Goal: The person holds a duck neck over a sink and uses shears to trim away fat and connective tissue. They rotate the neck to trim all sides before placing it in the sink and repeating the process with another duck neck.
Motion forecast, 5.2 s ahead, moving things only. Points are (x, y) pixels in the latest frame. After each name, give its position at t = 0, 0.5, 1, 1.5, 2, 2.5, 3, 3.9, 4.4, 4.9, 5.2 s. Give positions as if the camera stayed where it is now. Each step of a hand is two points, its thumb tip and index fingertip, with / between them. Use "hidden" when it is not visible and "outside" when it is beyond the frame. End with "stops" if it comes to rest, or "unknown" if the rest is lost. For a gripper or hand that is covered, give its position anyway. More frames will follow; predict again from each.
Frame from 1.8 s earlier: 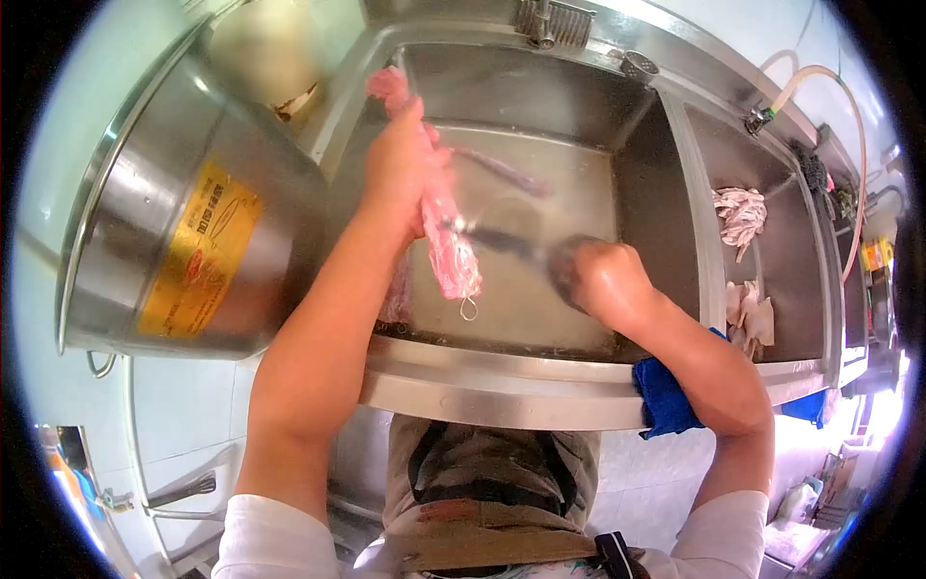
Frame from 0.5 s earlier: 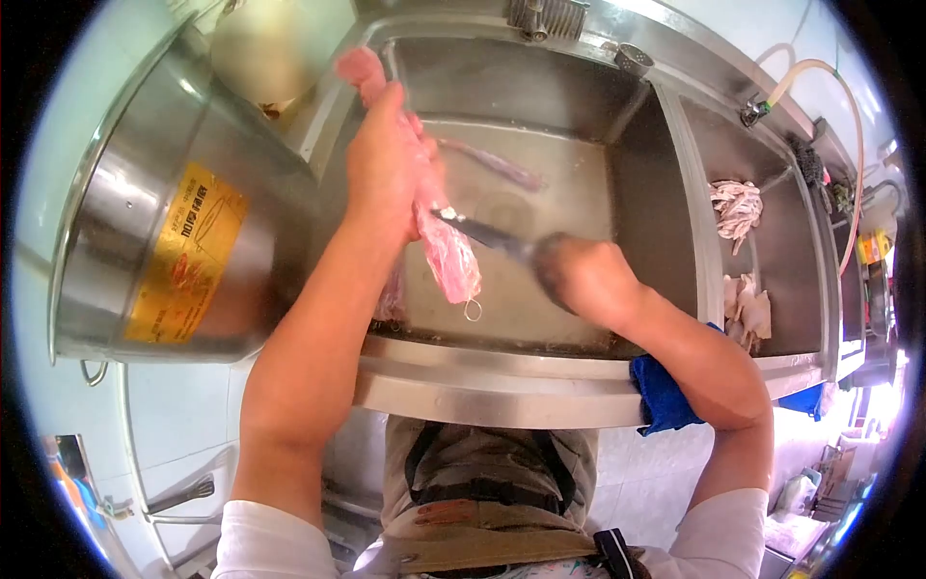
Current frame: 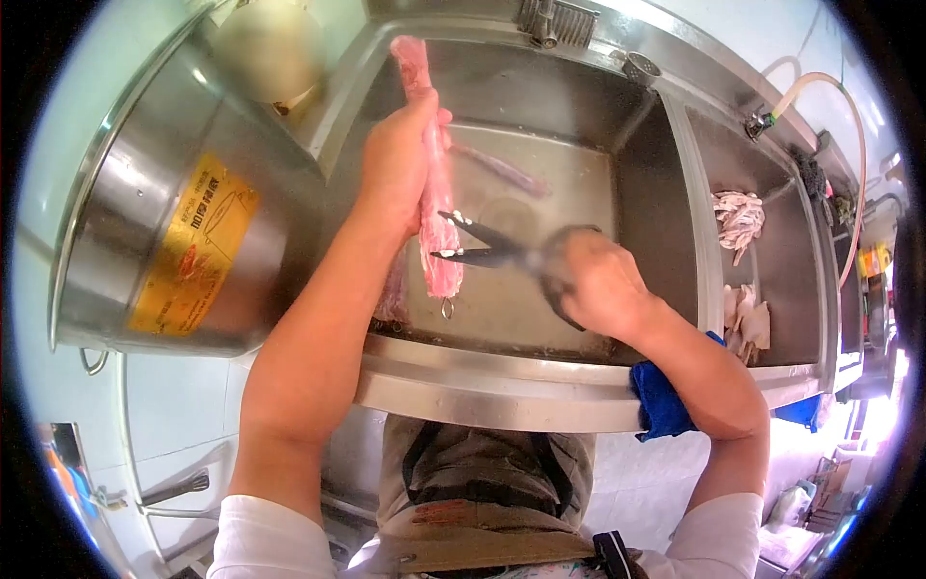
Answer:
black kitchen shears: (530, 261) (533, 257) (525, 249) (521, 258) (543, 251) (525, 252) (527, 241) (530, 264) (525, 263) (523, 262) (531, 251)
left hand: (432, 94)/(446, 121) (440, 99)/(446, 121) (450, 110)/(458, 130) (449, 99)/(468, 126) (448, 98)/(462, 124) (450, 100)/(466, 127) (446, 95)/(464, 119) (433, 100)/(447, 124) (424, 92)/(443, 115) (406, 82)/(427, 108) (421, 89)/(427, 110)
right hand: (559, 279)/(576, 259) (561, 281)/(569, 268) (557, 275)/(570, 265) (545, 277)/(553, 261) (555, 280)/(566, 272) (551, 276)/(566, 264) (546, 266)/(557, 265) (555, 281)/(568, 273) (552, 292)/(560, 266) (553, 280)/(571, 276) (552, 289)/(559, 269)

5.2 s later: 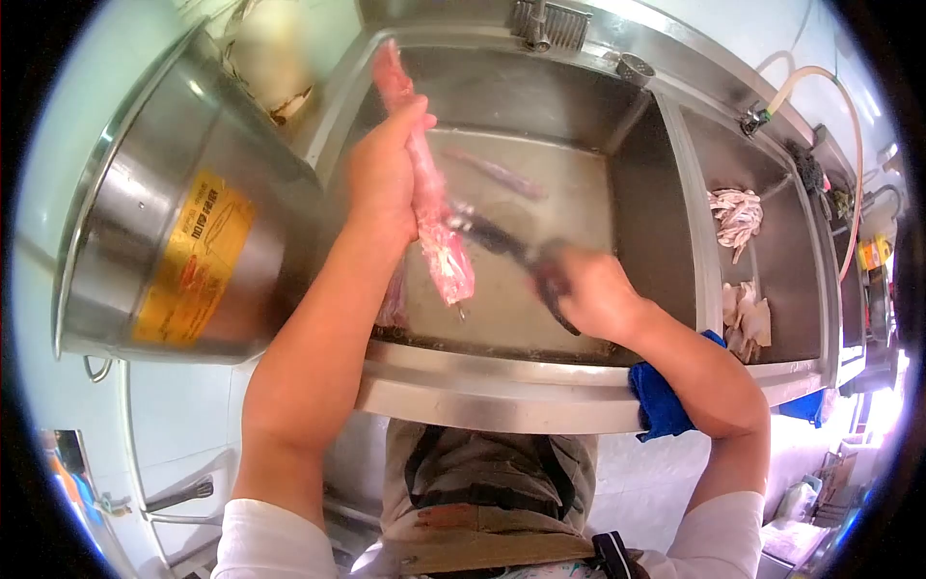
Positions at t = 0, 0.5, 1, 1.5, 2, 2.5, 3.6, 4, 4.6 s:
pink duck neck with metal hook: (425, 174) (414, 173) (419, 177) (431, 154) (405, 169) (436, 185) (439, 191) (453, 191) (475, 210)
black kitchen shears: (527, 255) (538, 254) (542, 250) (543, 249) (553, 237) (530, 252) (526, 239) (521, 232) (565, 242)
left hand: (414, 98)/(420, 119) (391, 99)/(398, 120) (397, 111)/(398, 130) (419, 102)/(424, 117) (391, 90)/(427, 109) (432, 96)/(464, 122) (413, 109)/(456, 127) (423, 108)/(470, 123) (489, 182)/(484, 188)
right hand: (548, 292)/(555, 272) (565, 273)/(582, 250) (579, 269)/(588, 266) (552, 296)/(564, 285) (577, 268)/(578, 244) (554, 271)/(570, 246) (555, 260)/(570, 261) (543, 264)/(559, 249) (579, 275)/(585, 275)

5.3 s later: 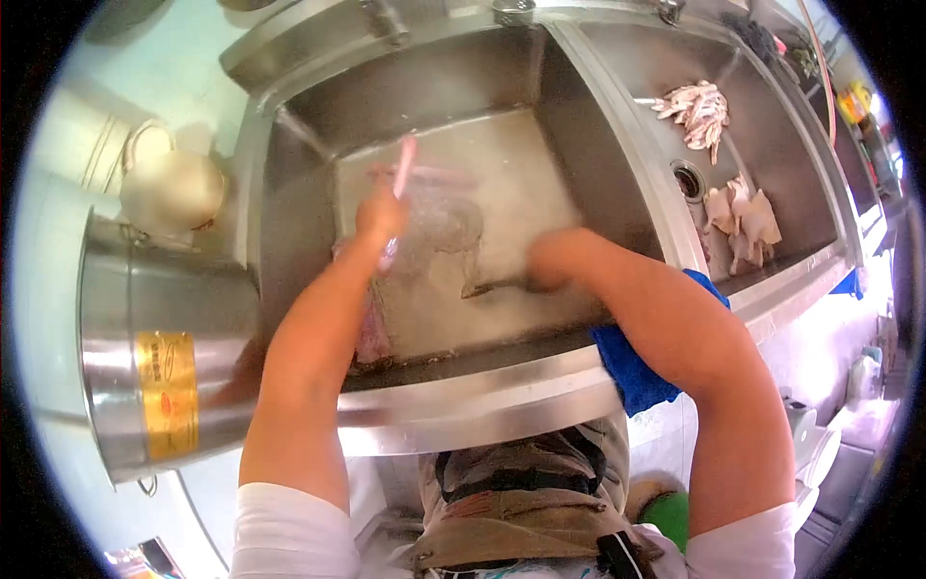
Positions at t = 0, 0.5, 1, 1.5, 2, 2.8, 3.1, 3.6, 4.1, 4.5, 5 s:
pink duck neck with metal hook: (398, 194) (340, 165) (304, 186) (303, 185) (296, 185) (294, 189) (291, 191) (295, 192) (294, 193) (292, 195) (303, 192)
black kitchen shears: (518, 282) (487, 170) (438, 238) (436, 246) (438, 245) (429, 250) (430, 251) (429, 252) (425, 256) (437, 225) (438, 242)
left hand: (408, 200)/(393, 193) (325, 140)/(354, 144) (283, 176)/(324, 168) (280, 178)/(321, 168) (275, 177)/(315, 166) (268, 181)/(313, 168) (265, 178)/(308, 165) (260, 184)/(303, 169) (267, 182)/(308, 174) (262, 183)/(303, 173) (280, 181)/(315, 177)
right hand: (547, 274)/(552, 270) (523, 208)/(534, 197) (477, 259)/(477, 227) (472, 255)/(481, 242) (468, 259)/(477, 236) (469, 260)/(468, 248) (472, 276)/(472, 264) (471, 272)/(473, 264) (467, 273)/(465, 262) (445, 280)/(454, 273) (476, 250)/(480, 249)

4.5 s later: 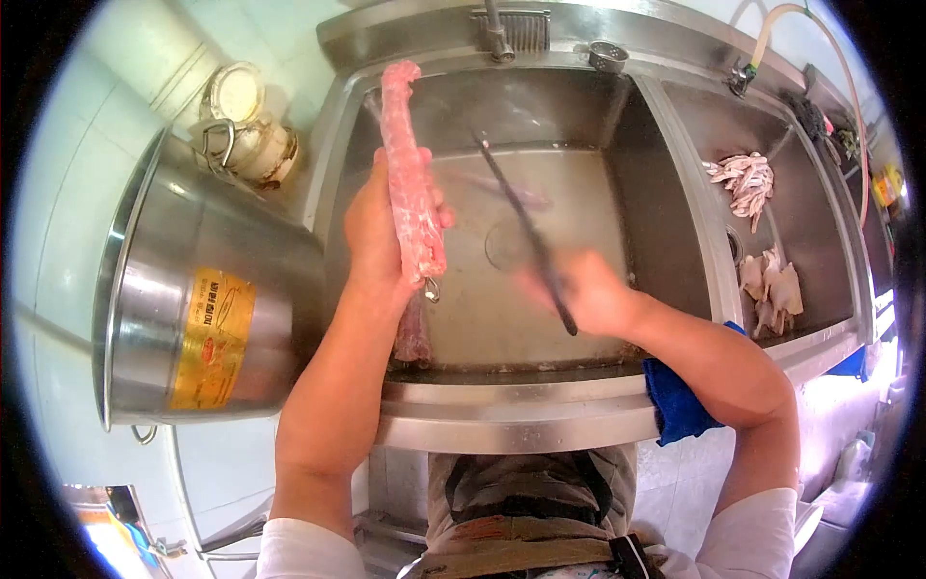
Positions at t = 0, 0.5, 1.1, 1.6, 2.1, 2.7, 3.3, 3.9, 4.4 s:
pink duck neck with metal hook: (408, 174) (425, 174) (428, 174) (428, 172) (433, 175) (429, 179) (426, 182) (419, 185) (415, 189)
black kitchen shears: (532, 239) (520, 256) (514, 258) (517, 249) (532, 232) (522, 260) (538, 234) (529, 243) (523, 267)
left hand: (381, 153)/(424, 156) (408, 156)/(439, 163) (407, 153)/(443, 162) (404, 149)/(443, 154) (413, 151)/(454, 154) (401, 148)/(444, 162) (403, 150)/(442, 165) (403, 152)/(427, 169) (397, 153)/(427, 168)
right hand: (531, 291)/(537, 287) (554, 271)/(558, 271) (547, 281)/(548, 272) (543, 274)/(551, 260) (549, 266)/(555, 256) (549, 283)/(552, 265) (548, 271)/(561, 263) (561, 264)/(573, 257) (547, 276)/(547, 266)

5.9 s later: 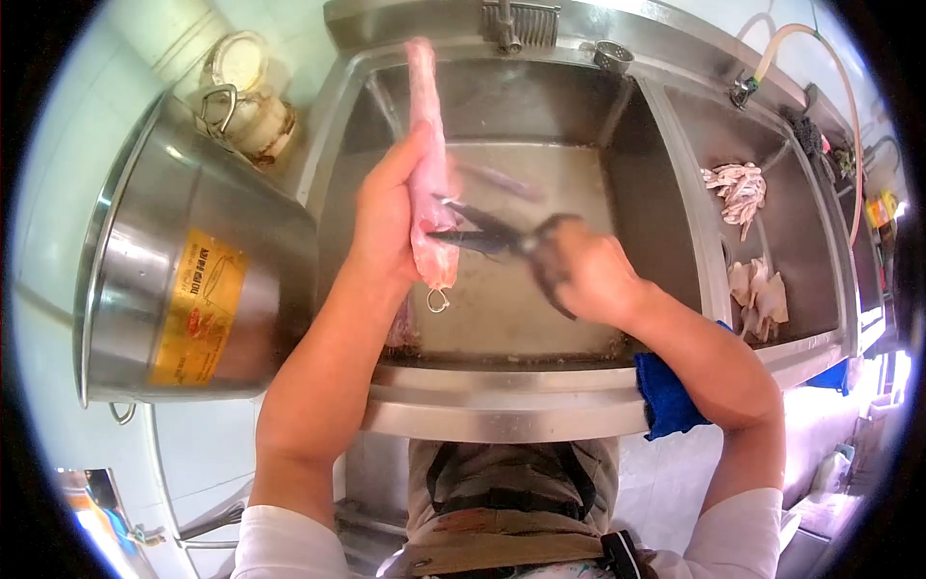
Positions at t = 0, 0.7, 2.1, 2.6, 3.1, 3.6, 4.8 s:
pink duck neck with metal hook: (430, 165) (440, 162) (444, 163) (438, 157) (441, 163) (459, 180) (464, 186)
black kitchen shears: (524, 243) (525, 236) (527, 230) (529, 229) (542, 209) (538, 205) (533, 213)
left hand: (421, 128)/(435, 150) (408, 112)/(454, 141) (410, 125)/(453, 152) (405, 121)/(446, 150) (405, 126)/(449, 153) (429, 145)/(466, 178) (448, 150)/(475, 178)
right hand: (545, 263)/(554, 244) (550, 263)/(561, 243) (550, 256)/(560, 244) (544, 253)/(559, 248) (553, 246)/(565, 240) (562, 228)/(578, 224) (552, 237)/(565, 230)

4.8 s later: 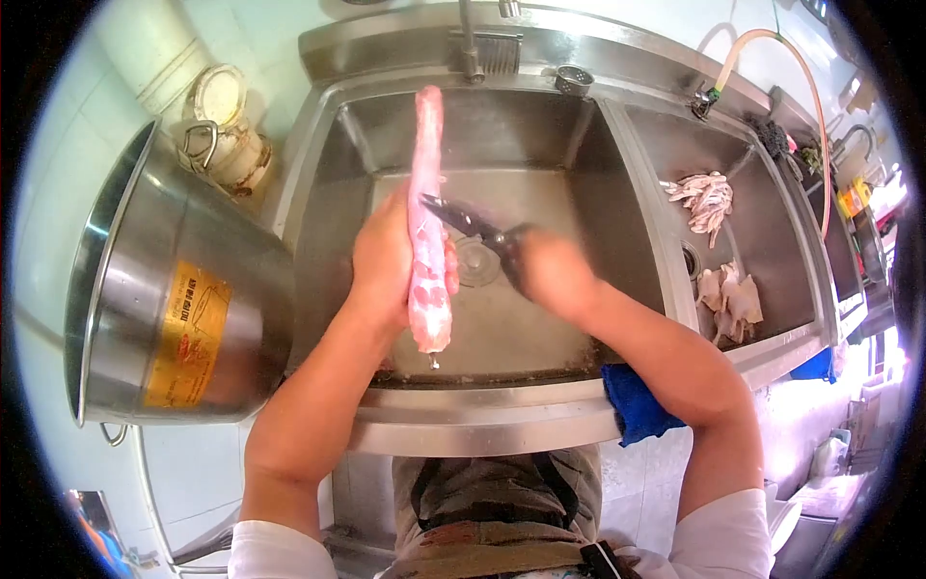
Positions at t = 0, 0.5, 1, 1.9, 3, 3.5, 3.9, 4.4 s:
pink duck neck with metal hook: (425, 217) (434, 220) (427, 217) (428, 213) (437, 199) stops
black kitchen shears: (496, 237) (497, 222) (497, 247) (505, 247) (501, 232) (521, 218) (508, 232) (514, 223)
left hand: (410, 184)/(436, 209) (432, 198)/(443, 220) (427, 199)/(439, 213) (406, 176)/(433, 206) (394, 177)/(455, 187) (463, 236)/(451, 186) (449, 237)/(440, 192) (433, 231)/(399, 166)
right hand: (515, 259)/(527, 252) (510, 252)/(525, 237) (515, 275)/(527, 257) (530, 267)/(545, 257) (526, 252)/(541, 246) (540, 257)/(548, 238) (542, 260)/(553, 250) (545, 247)/(557, 238)

